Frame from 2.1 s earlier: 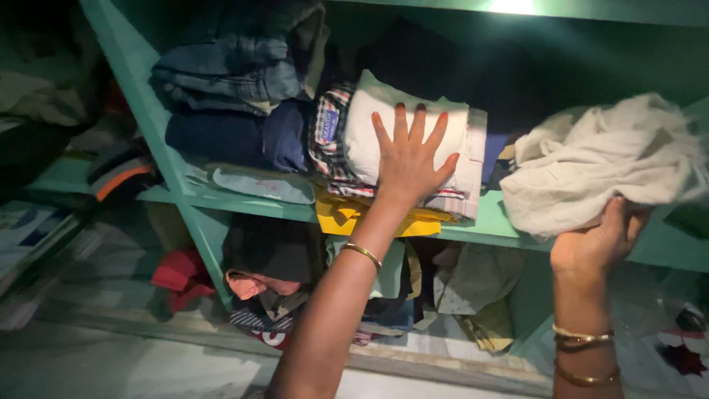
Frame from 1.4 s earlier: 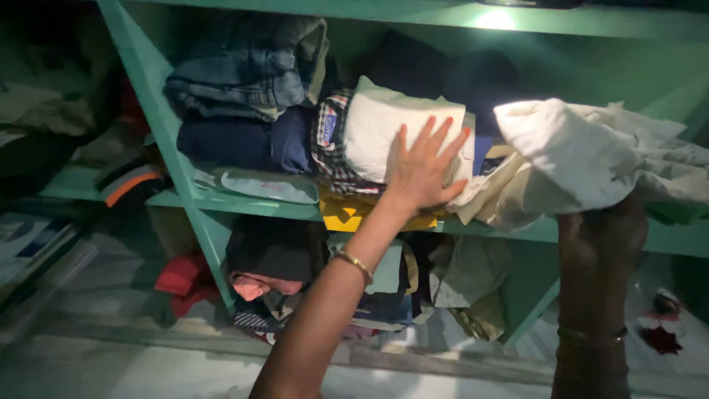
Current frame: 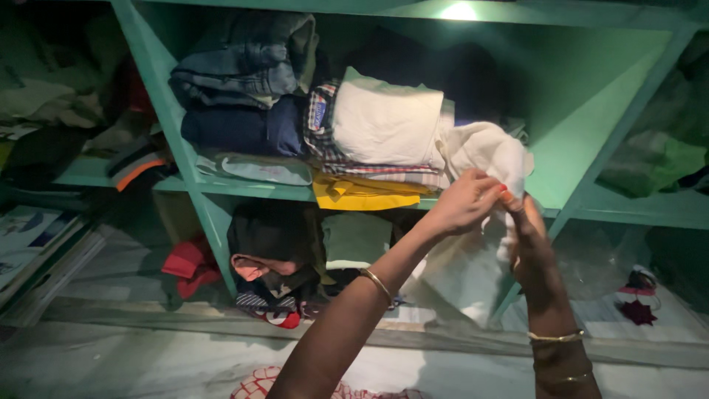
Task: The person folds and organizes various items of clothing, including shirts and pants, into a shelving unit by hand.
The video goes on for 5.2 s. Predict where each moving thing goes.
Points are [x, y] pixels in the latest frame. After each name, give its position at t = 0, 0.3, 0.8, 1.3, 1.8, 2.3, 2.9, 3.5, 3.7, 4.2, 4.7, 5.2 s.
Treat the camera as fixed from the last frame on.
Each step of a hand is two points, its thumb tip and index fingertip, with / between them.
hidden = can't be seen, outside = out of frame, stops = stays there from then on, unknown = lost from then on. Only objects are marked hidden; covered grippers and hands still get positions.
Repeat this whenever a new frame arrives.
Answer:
white fringed cloth: [479, 211] [506, 227] [537, 206] [477, 242] [487, 237] [502, 233] [508, 235] [474, 263] [480, 261] [500, 251] [500, 249] [494, 244]
left hand: [499, 191]/[501, 188] [503, 234]/[509, 212] [478, 192]/[486, 186] [471, 221]/[501, 228] [472, 209]/[501, 217] [446, 203]/[479, 208] [492, 227]/[470, 199] [514, 238]/[494, 191] [505, 216]/[484, 169] [483, 256]/[475, 205] [477, 222]/[458, 209] [466, 227]/[454, 203]
right hand: [513, 201]/[499, 186] [542, 206]/[526, 210] [540, 225]/[528, 199] [485, 213]/[492, 181] [519, 236]/[540, 200] [532, 211]/[563, 192] [505, 249]/[558, 196] [481, 263]/[500, 214] [485, 256]/[495, 213] [511, 262]/[516, 220] [514, 249]/[524, 212] [500, 240]/[534, 214]

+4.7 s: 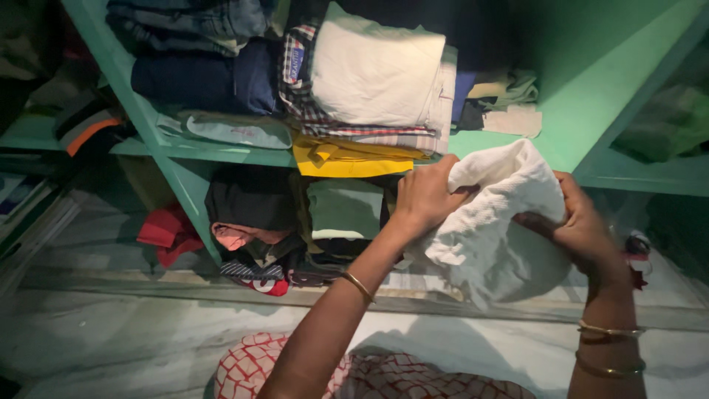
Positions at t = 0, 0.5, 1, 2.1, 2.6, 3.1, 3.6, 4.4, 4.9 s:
white fringed cloth: [501, 219] [495, 214] [498, 207] [507, 219] [502, 221] [535, 123] [513, 135] [507, 132] [519, 129]
left hand: [476, 189]/[455, 173] [463, 194]/[450, 166] [468, 180]/[453, 159] [484, 211]/[475, 174] [480, 213]/[465, 185] [484, 127]/[473, 116] [509, 150]/[505, 109] [498, 148]/[492, 119] [493, 125]/[473, 105]
right hand: [518, 220]/[531, 177] [501, 210]/[544, 179] [513, 214]/[552, 183] [520, 209]/[548, 178] [524, 199]/[565, 174] [541, 155]/[563, 122] [532, 157]/[527, 133] [511, 144]/[514, 127] [481, 162]/[493, 135]

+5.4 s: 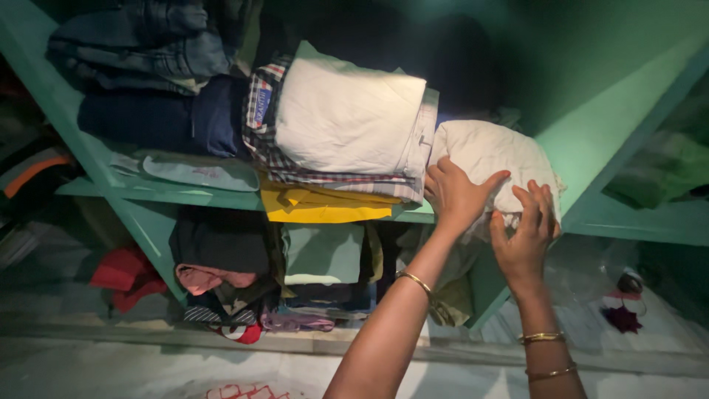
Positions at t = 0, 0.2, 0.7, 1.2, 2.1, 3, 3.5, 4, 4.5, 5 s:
white fringed cloth: [496, 172] [497, 169] [498, 167] [501, 167] [503, 163] [507, 161] [504, 160] [511, 165] [492, 169] [484, 171]
left hand: [504, 177]/[447, 164] [476, 164]/[451, 161] [466, 164]/[450, 155] [461, 161]/[450, 155] [463, 155]/[448, 151] [475, 178]/[501, 150] [467, 174]/[487, 152] [519, 153]/[511, 119] [492, 172]/[482, 145] [486, 176]/[472, 150]
right hand: [496, 216]/[518, 189] [487, 214]/[530, 187] [485, 215]/[507, 188] [472, 217]/[487, 206] [445, 229]/[462, 207] [505, 222]/[512, 217] [504, 227]/[516, 212] [542, 157]/[535, 147] [500, 164]/[499, 144] [503, 166]/[504, 153]

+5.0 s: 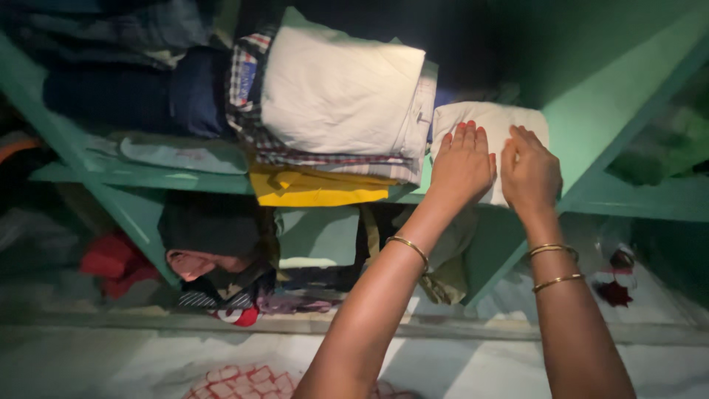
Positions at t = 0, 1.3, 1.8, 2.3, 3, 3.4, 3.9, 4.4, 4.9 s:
white fringed cloth: [492, 150] [511, 198] stops
white folded cloth: [342, 89] [359, 92] [450, 72] [697, 174] [517, 120] [500, 128] [489, 133] [509, 127] [509, 127]
red and black checked shirt: [245, 92] [245, 92] [245, 92] [245, 92] [245, 92] [245, 92] [245, 92] [245, 92] [299, 93]
left hand: [492, 155]/[477, 127] [328, 136]/[310, 128] [374, 134]/[360, 99] [501, 180]/[494, 141] [501, 178]/[498, 149] [502, 138]/[484, 101] [492, 143]/[466, 106] [464, 196]/[450, 157] [343, 172]/[339, 143]
right hand: [511, 144]/[512, 129] [327, 146]/[342, 104] [461, 114]/[441, 84] [649, 197]/[655, 170] [529, 133]/[526, 107] [511, 135]/[532, 110] [502, 139]/[530, 114] [468, 173]/[497, 144] [400, 119]/[417, 103]

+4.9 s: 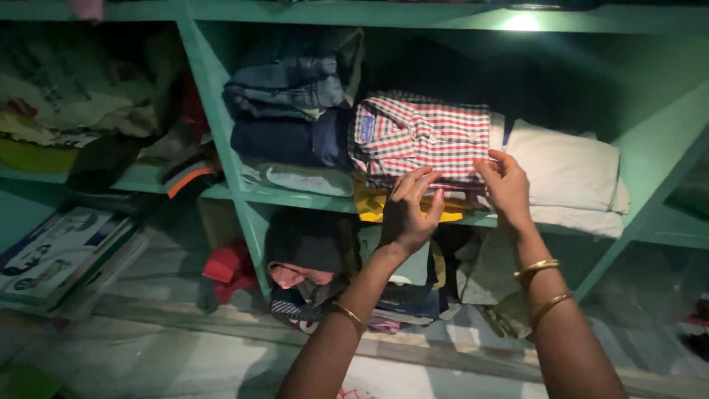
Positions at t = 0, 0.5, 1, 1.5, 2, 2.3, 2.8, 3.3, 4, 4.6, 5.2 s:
red and black checked shirt: [423, 139] [421, 144] [490, 195] [468, 185] [495, 192] [510, 210] [609, 195] [611, 161] [605, 163] [590, 167] [583, 165]
left hand: [439, 193]/[438, 173] [449, 207]/[462, 201] [407, 187]/[441, 178] [430, 187]/[467, 196] [477, 210]/[492, 206] [481, 209]/[495, 210] [568, 191]/[581, 197] [583, 156]/[591, 161] [571, 179]/[556, 159] [563, 185]/[553, 162] [493, 187]/[494, 165]
right hand: [476, 163]/[487, 153] [480, 141]/[475, 146] [557, 178]/[542, 170] [461, 229]/[460, 192] [480, 234]/[486, 199] [501, 258]/[496, 235] [574, 231]/[586, 198] [586, 173]/[593, 151] [570, 177]/[569, 154] [570, 177]/[570, 156] [510, 172]/[519, 154]

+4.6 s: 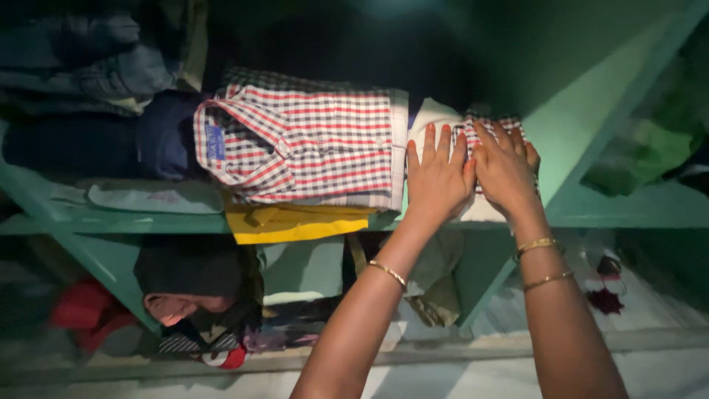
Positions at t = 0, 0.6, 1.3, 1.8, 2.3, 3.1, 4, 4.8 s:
red and black checked shirt: [299, 142] [299, 142] [292, 138] [344, 179] [356, 187] [313, 180] [495, 208] [448, 138]
left hand: [471, 162]/[460, 134] [378, 187]/[377, 158] [340, 214]/[347, 199] [297, 202]/[319, 185] [297, 194]/[312, 179] [290, 208]/[312, 195] [488, 290]/[516, 214] [435, 187]/[429, 172]
right hand: [480, 151]/[478, 124] [408, 156]/[418, 131] [365, 128]/[366, 129] [429, 175]/[417, 169] [423, 196]/[407, 185] [313, 175]/[332, 142] [508, 260]/[508, 207] [427, 147]/[438, 115]

